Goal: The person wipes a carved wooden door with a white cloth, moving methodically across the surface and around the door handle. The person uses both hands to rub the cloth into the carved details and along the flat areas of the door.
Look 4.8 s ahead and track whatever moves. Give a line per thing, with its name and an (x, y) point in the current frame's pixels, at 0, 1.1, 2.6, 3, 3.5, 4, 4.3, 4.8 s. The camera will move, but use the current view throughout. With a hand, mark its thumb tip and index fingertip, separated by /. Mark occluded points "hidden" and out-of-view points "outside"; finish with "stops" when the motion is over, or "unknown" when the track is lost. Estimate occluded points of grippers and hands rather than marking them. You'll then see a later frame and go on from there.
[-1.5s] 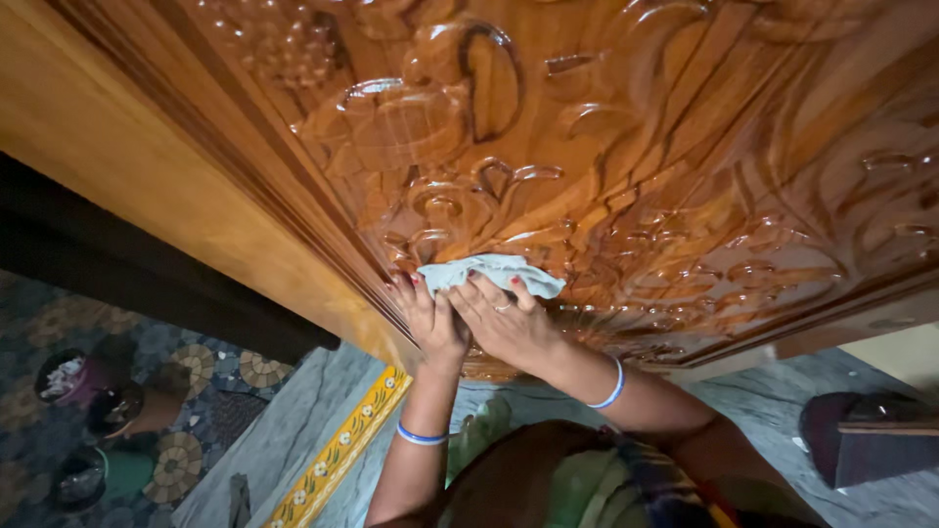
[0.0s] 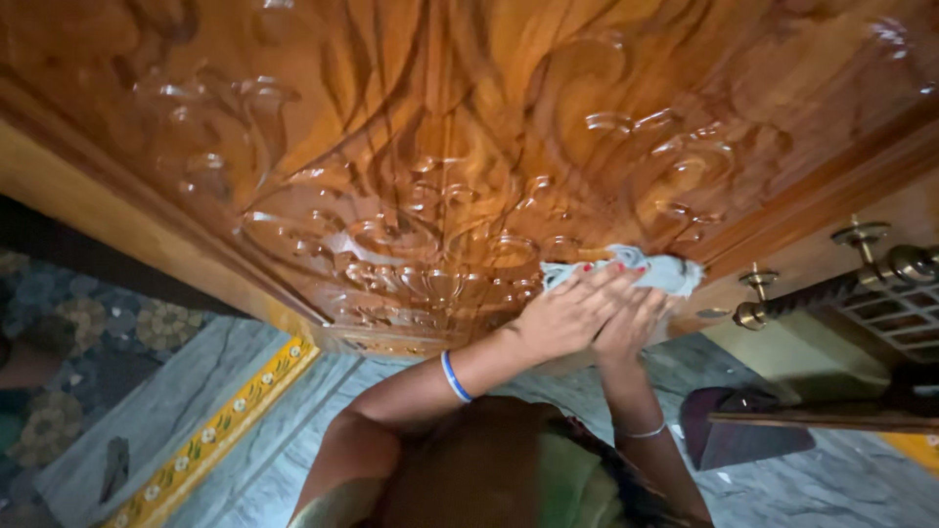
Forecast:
white cloth: (625, 271) (433, 263) (355, 252) (414, 122) (515, 174) (518, 249) (592, 215) (655, 201)
left hand: (605, 314)/(633, 281) (366, 309)/(359, 270) (355, 287)/(345, 262) (390, 163)/(379, 137) (482, 217)/(484, 184) (481, 281)/(499, 261) (534, 255)/(545, 231) (740, 60)/outside
right hand: (612, 298)/(639, 272) (397, 292)/(396, 270) (361, 268)/(365, 253) (437, 167)/(463, 133) (510, 201)/(535, 155) (517, 265)/(523, 251) (603, 247)/(614, 249) (819, 51)/outside

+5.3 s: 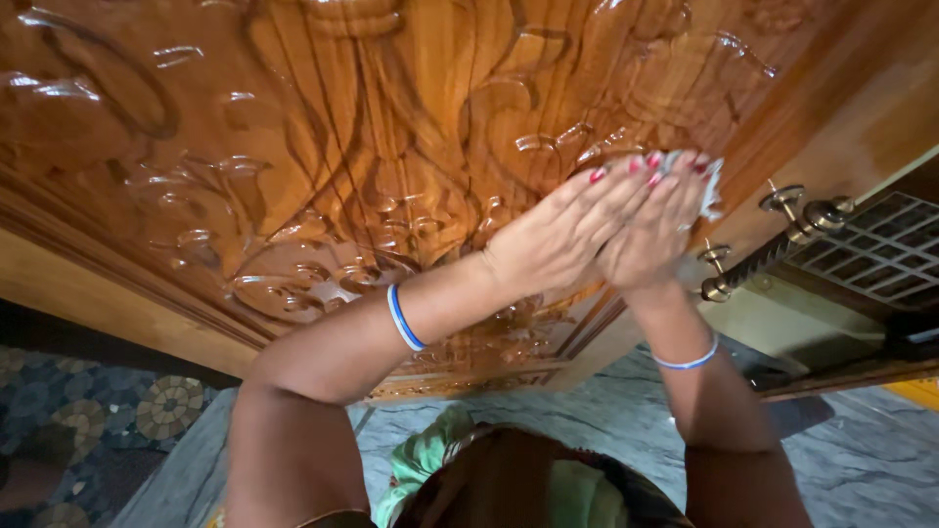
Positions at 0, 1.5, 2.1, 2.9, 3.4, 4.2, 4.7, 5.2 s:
white cloth: (687, 179) outside outside outside outside (293, 212) (230, 68) (303, 260)
left hand: (602, 238)/(640, 182) outside (219, 56)/(211, 32) outside outside (264, 245)/(255, 230) (102, 103)/(71, 34) (275, 288)/(244, 253)
right hand: (618, 218)/(671, 178) outside outside outside outside (356, 266)/(339, 226) (189, 135)/(111, 51) (318, 304)/(281, 276)

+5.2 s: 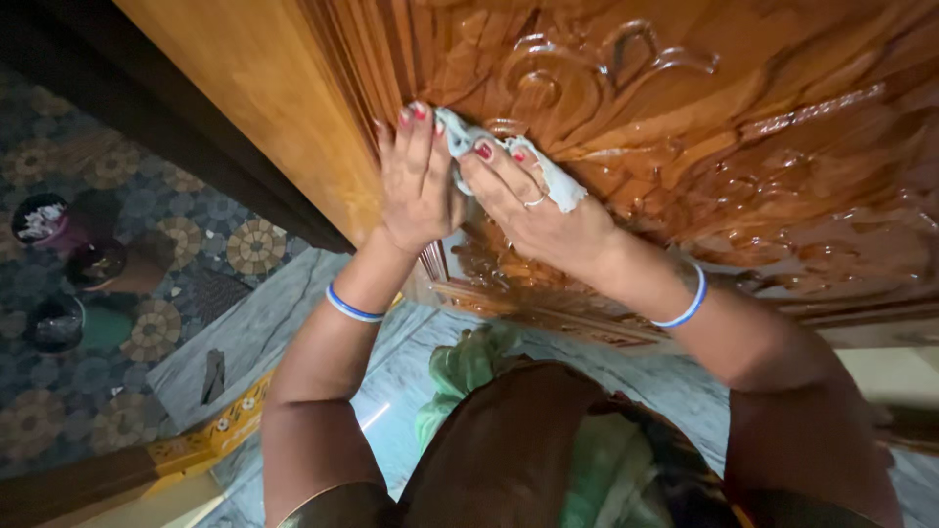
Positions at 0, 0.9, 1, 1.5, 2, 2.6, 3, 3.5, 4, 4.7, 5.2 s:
white cloth: (496, 154) (794, 141) (745, 174) (603, 253) (618, 268) (694, 283) (648, 295) (868, 264) (776, 277) (622, 303) (686, 194)
left hand: (447, 173)/(439, 126) (719, 183)/(788, 130) (684, 215)/(734, 168) (584, 277)/(602, 253) (590, 290)/(616, 274) (670, 301)/(698, 280) (626, 315)/(656, 299) (778, 285)/(827, 275) (715, 299)/(749, 276) (600, 321)/(615, 311) (626, 233)/(639, 210)
right hand: (500, 208)/(478, 165) (717, 218)/(778, 178) (695, 240)/(729, 204) (593, 286)/(601, 269) (616, 287)/(625, 283) (677, 303)/(702, 282) (644, 313)/(658, 298) (857, 302)/(866, 302) (743, 284)/(788, 261) (624, 326)/(621, 305) (701, 235)/(696, 222)

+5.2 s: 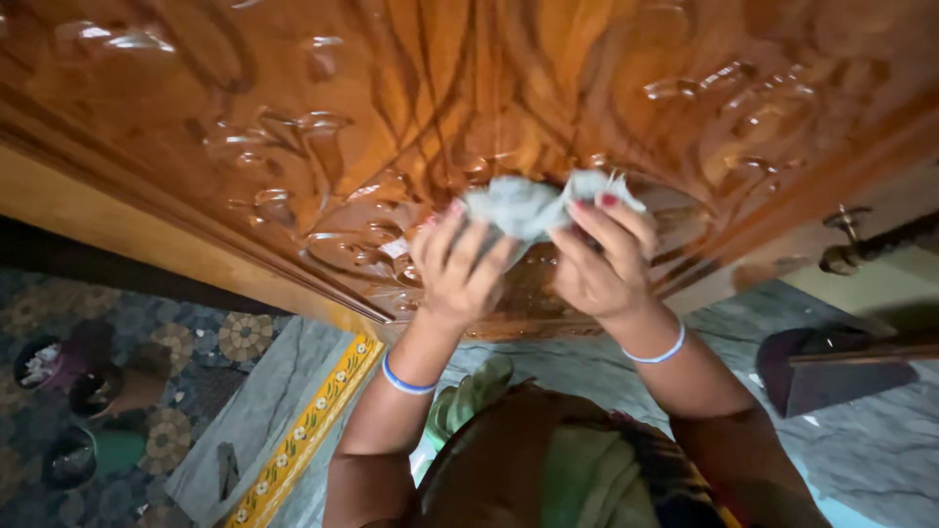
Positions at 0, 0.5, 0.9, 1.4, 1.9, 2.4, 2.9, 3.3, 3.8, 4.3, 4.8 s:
white cloth: (543, 207) (499, 269) (496, 281) (447, 309) (345, 252) (351, 298) (405, 325) (430, 247) (469, 264) (462, 301) (532, 266)
left hand: (507, 259)/(506, 236) (490, 288)/(491, 267) (490, 304)/(492, 282) (457, 345)/(453, 326) (371, 273)/(343, 254) (404, 310)/(387, 289) (426, 345)/(422, 331) (409, 274)/(407, 253) (451, 287)/(446, 256) (458, 315)/(454, 298) (482, 302)/(485, 302)
right hand: (569, 241)/(559, 232) (506, 279)/(505, 254) (504, 295)/(500, 279) (473, 334)/(461, 320) (369, 286)/(354, 260) (390, 323)/(367, 304) (433, 345)/(417, 331) (445, 278)/(432, 262) (464, 289)/(461, 262) (479, 320)/(464, 307) (575, 283)/(573, 278)

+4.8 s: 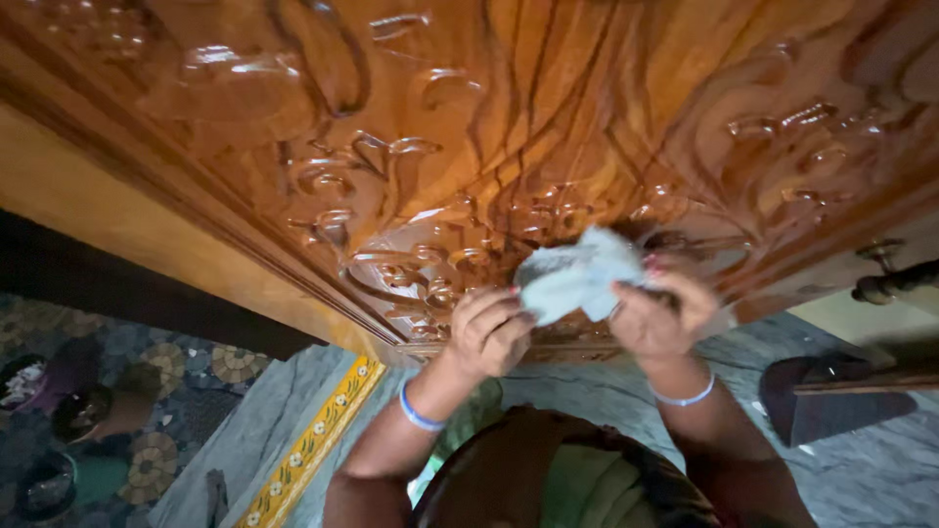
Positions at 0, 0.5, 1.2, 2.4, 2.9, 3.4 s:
white cloth: (578, 276) (616, 219) (566, 297) (677, 229) (612, 199) (560, 106)
left hand: (526, 311)/(533, 309) (586, 260)/(602, 219) (553, 326)/(563, 301) (606, 253)/(633, 211) (626, 321)/(665, 312) (560, 232)/(506, 166)
right hand: (622, 293)/(619, 289) (604, 245)/(632, 211) (565, 315)/(563, 298) (630, 228)/(653, 194) (544, 195)/(536, 152) (494, 93)/outside

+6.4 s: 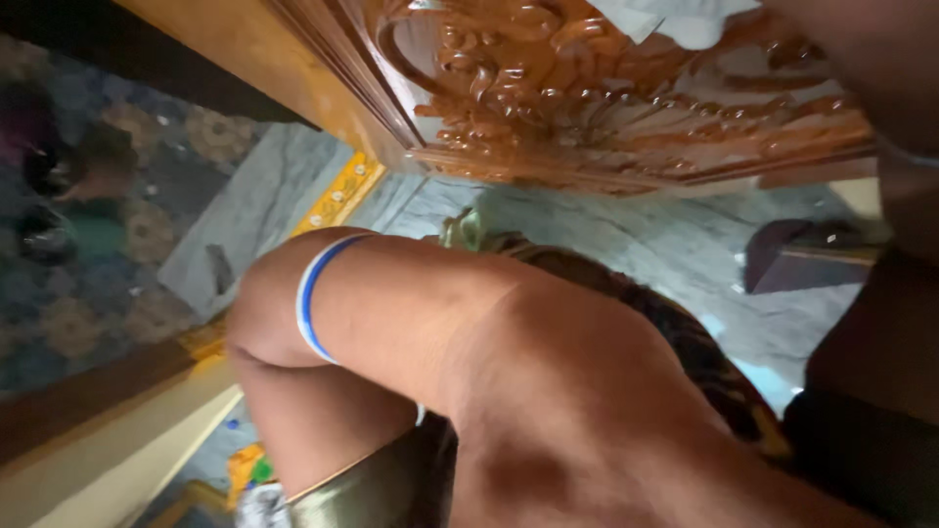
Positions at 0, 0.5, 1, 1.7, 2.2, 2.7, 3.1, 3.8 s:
white cloth: (675, 18) outside outside outside hidden outside outside outside
right hand: (640, 29)/outside (534, 121)/(541, 95) outside unknown

